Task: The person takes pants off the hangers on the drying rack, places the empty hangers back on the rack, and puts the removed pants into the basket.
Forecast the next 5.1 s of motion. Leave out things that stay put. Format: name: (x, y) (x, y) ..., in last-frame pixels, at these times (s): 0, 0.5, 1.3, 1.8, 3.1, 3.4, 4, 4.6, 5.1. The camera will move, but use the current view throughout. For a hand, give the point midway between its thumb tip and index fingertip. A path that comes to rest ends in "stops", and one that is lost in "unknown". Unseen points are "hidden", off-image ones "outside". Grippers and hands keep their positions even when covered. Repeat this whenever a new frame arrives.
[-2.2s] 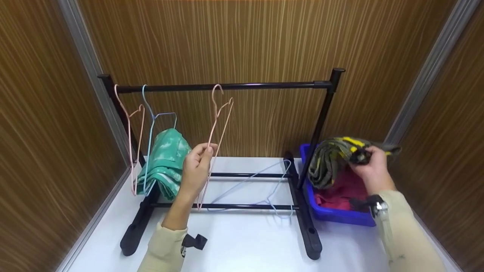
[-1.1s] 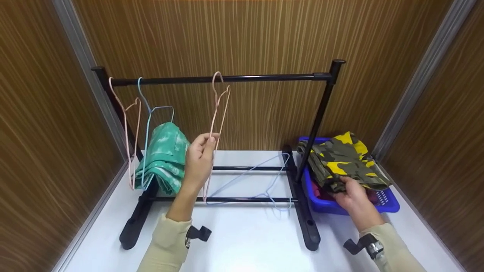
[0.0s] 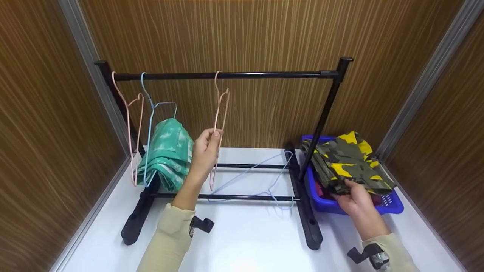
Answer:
light blue wire hanger: (261, 181) (261, 181) (261, 181) (264, 180) (279, 166) (281, 160) (277, 143) (268, 128) (266, 117)
left hand: (225, 131) (223, 145) (241, 182) (251, 194) (265, 183) (270, 179) (274, 158) (274, 135) (272, 123)
right hand: (347, 177) (349, 181) (332, 132) (319, 126) (317, 130) stops

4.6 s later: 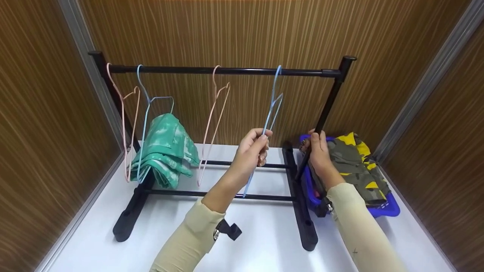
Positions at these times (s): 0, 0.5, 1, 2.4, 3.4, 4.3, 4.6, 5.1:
light blue wire hanger: (267, 127) (265, 115) (262, 121) (261, 127) stops
light blue wire hanger: (150, 116) (150, 116) (150, 116) (150, 116) (151, 115) (150, 113) (145, 105) (137, 102)
left hand: (273, 135) (271, 122) (268, 126) (217, 166) (159, 135) (153, 144) (145, 146) (127, 161)

